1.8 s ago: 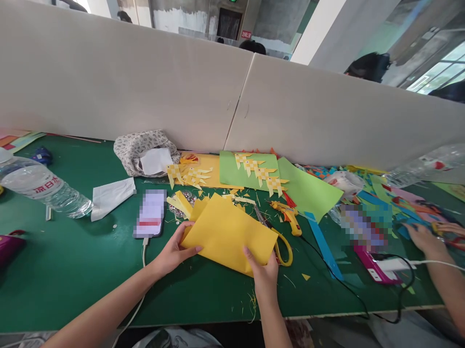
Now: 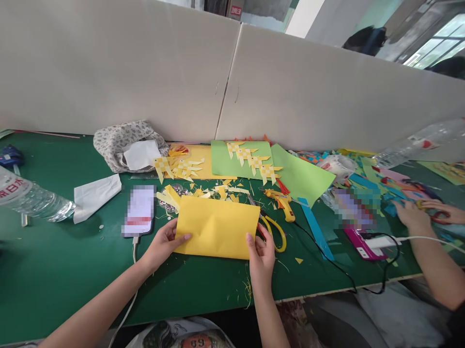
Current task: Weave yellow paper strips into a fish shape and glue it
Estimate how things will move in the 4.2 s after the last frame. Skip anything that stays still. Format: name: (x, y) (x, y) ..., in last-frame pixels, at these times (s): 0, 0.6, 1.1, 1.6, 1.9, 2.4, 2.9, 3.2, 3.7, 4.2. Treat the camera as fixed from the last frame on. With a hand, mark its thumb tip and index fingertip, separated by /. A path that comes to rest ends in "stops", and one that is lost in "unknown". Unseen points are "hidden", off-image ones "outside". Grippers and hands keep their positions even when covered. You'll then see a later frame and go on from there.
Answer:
left hand: (191, 234)/(192, 220) (191, 236)/(192, 220) (193, 249)/(194, 230) (192, 237)/(195, 229) (193, 233)/(197, 224) stops
right hand: (250, 234)/(260, 224) (249, 240)/(262, 229) (248, 242)/(261, 231) (246, 244)/(260, 231) stops

